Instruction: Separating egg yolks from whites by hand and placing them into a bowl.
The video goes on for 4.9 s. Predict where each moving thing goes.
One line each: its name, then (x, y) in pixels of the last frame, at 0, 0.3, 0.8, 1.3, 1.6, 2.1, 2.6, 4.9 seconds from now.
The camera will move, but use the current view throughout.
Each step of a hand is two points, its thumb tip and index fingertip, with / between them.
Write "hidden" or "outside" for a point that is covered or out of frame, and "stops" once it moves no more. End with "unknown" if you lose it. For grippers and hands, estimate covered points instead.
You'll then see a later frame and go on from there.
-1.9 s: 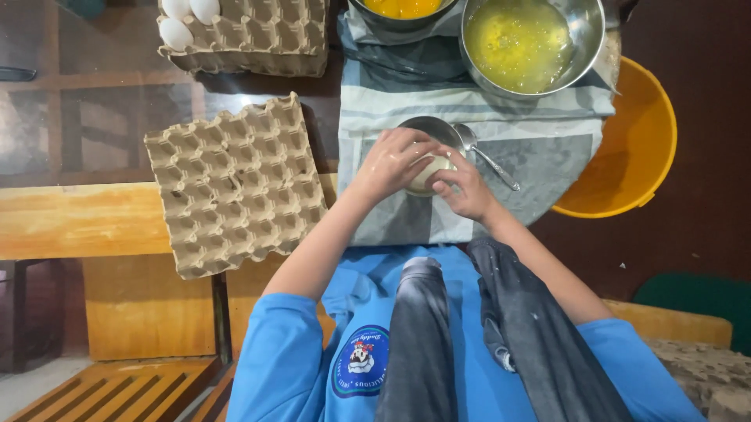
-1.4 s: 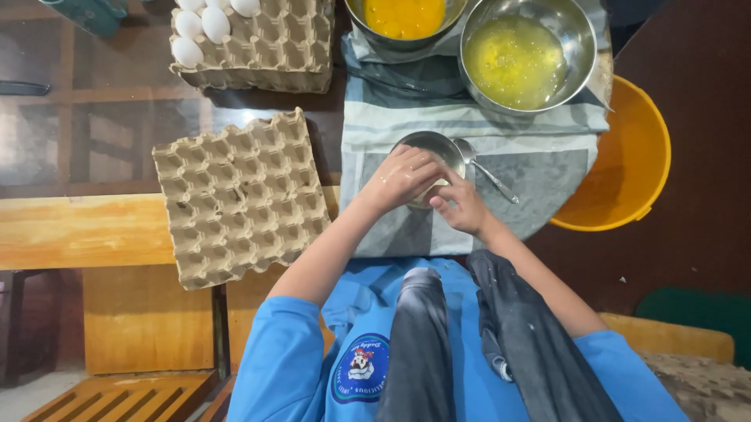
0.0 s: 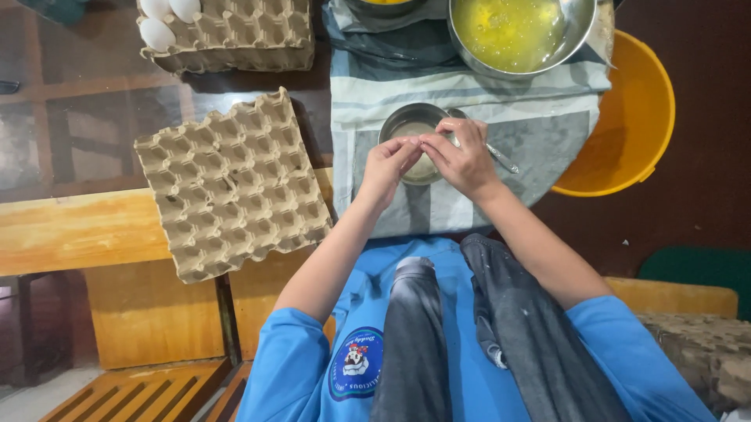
small steel bowl: (417, 143) (417, 143) (417, 143) (417, 143) (417, 143) (418, 141) (415, 144) outside
left hand: (420, 138)/(424, 138) (417, 136)/(419, 133) (390, 136)/(391, 130) (390, 137)/(394, 129) (389, 131)/(399, 126) (417, 159)/(418, 151) (408, 198)/(416, 163) (322, 112)/(349, 102)
right hand: (424, 145)/(426, 138) (445, 135)/(449, 134) (554, 121)/(561, 126) (548, 150)/(535, 135) (535, 143)/(529, 136) (439, 158)/(447, 131) (443, 153)/(444, 137) outside

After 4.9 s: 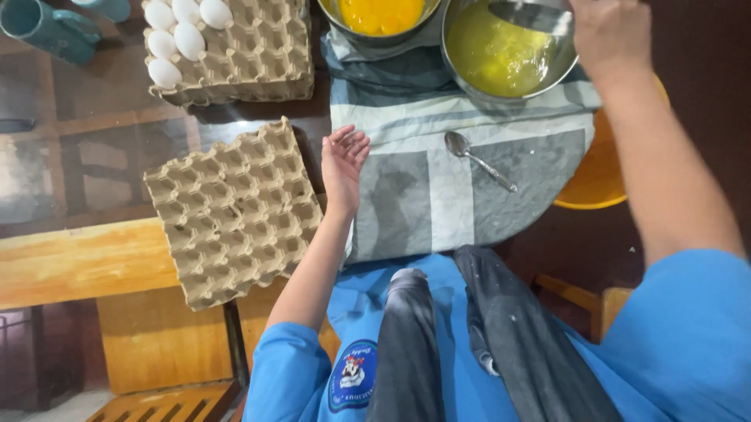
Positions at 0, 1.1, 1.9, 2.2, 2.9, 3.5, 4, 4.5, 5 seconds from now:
small steel bowl: (530, 15) (406, 170) stops
metal spoon: (478, 159) (478, 159) (478, 159) (478, 159) (478, 159) (480, 155) (434, 168) (443, 173) (427, 162)
white egg (main shell): (190, 41) (193, 33) (209, 47) (348, 145) (387, 170) (396, 167) stops
left hand: (324, 139)/(351, 128) (198, 45)/(169, 22) (214, 47)/(171, 32) (348, 149)/(340, 131) (384, 170)/(376, 149) (394, 172)/(387, 147) (398, 166)/(394, 148) stops
right hand: (603, 6)/(579, 7) (441, 177)/(433, 145) (494, 106)/(518, 60) (497, 120)/(518, 79) (450, 152)/(450, 136) (492, 171)/(494, 167) (448, 189)/(439, 187) (462, 179)/(449, 167) (458, 178)/(444, 164)

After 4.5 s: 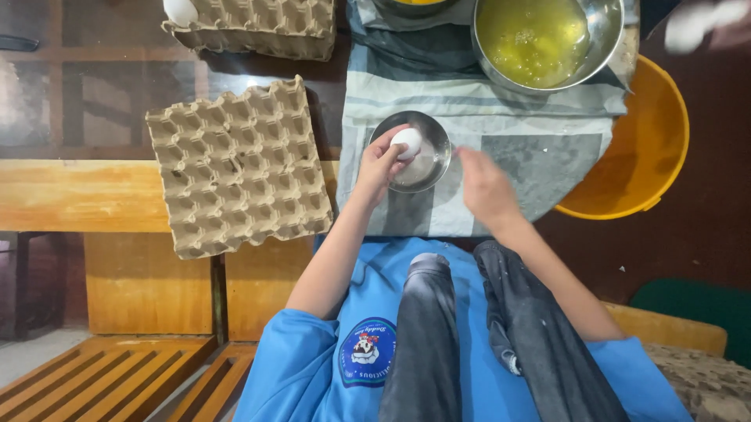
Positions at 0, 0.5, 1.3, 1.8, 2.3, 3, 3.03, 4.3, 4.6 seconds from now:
metal spoon: (451, 152) (436, 140) (474, 129) (477, 147) stops
left hand: (407, 146)/(407, 126) (407, 149)/(408, 126) (399, 149)/(405, 123) (399, 153)/(402, 126) (406, 158)/(409, 130) (408, 158)/(414, 128) (408, 158)/(414, 128) (393, 134)/(412, 133) (395, 135)/(414, 134)
right hand: (468, 166)/(457, 152) (464, 164)/(452, 148) (495, 152)/(488, 132) (406, 153)/(402, 129) (406, 155)/(405, 139) (409, 153)/(406, 138) (410, 153)/(406, 138) (428, 140)/(423, 122) (436, 134)/(428, 118)

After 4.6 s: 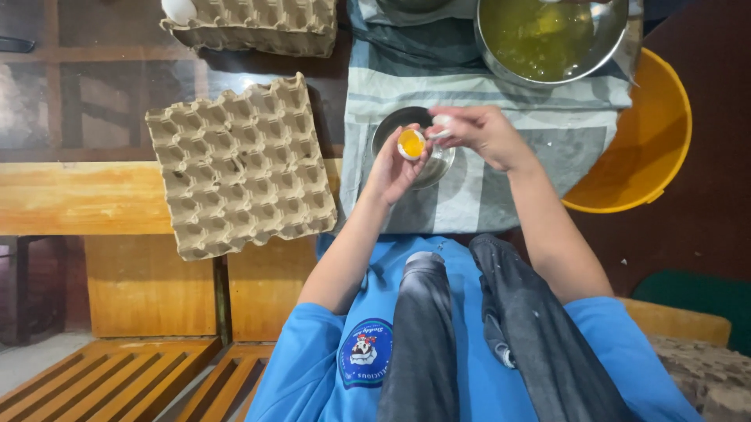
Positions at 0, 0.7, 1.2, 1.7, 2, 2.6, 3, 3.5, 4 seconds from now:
white eggshell cap: (441, 127) (432, 127) (425, 131) (430, 125) (477, 129) (677, 113) hidden hidden hidden
left hand: (400, 129)/(419, 126) (402, 127)/(419, 125) (401, 124)/(417, 124) (402, 124)/(417, 122) (397, 121)/(414, 119) (398, 124)/(413, 122) (397, 122)/(416, 119) (397, 124)/(410, 113) (401, 121)/(418, 114)
right hand: (444, 126)/(435, 109) (430, 130)/(422, 110) (421, 140)/(413, 119) (431, 136)/(422, 116) (473, 138)/(474, 121) (648, 123)/(717, 95) (436, 160)/(431, 150) (403, 157)/(407, 147) (409, 157)/(403, 154)

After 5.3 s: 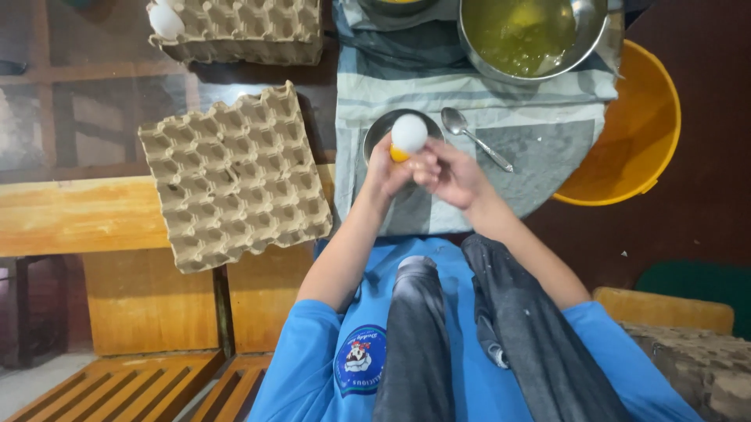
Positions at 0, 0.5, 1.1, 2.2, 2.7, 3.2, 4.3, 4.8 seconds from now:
white egg (main shell): (408, 132) (408, 133) (401, 150) (641, 123) hidden hidden hidden hidden
right hand: (426, 141)/(422, 144) (424, 141)/(413, 140) (411, 167)/(406, 160) (649, 130)/(656, 106) (409, 126)/(410, 122) (399, 134)/(406, 133) (398, 123)/(404, 114) (415, 123)/(418, 118)

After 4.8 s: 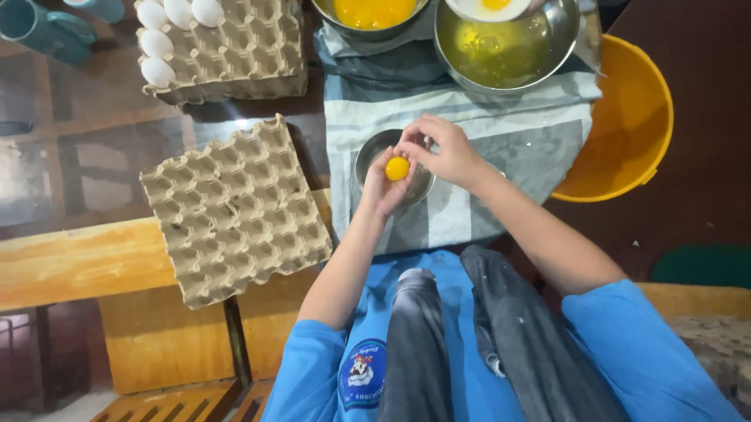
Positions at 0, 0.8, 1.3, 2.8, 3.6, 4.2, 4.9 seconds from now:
egg yolk: (397, 169) (395, 170) (391, 167) (404, 164) (394, 173) (408, 159) (419, 152)
left hand: (392, 147)/(401, 146) (390, 149)/(400, 144) (386, 146)/(397, 140) (386, 145)/(408, 134) (360, 162)/(385, 150) (355, 166)/(375, 151) (372, 152)/(394, 143)
right hand: (399, 147)/(402, 141) (630, 121)/(630, 125) (676, 110)/(688, 105) (437, 130)/(413, 126) (421, 137)/(400, 132) (422, 137)/(403, 132) (434, 130)/(414, 125)

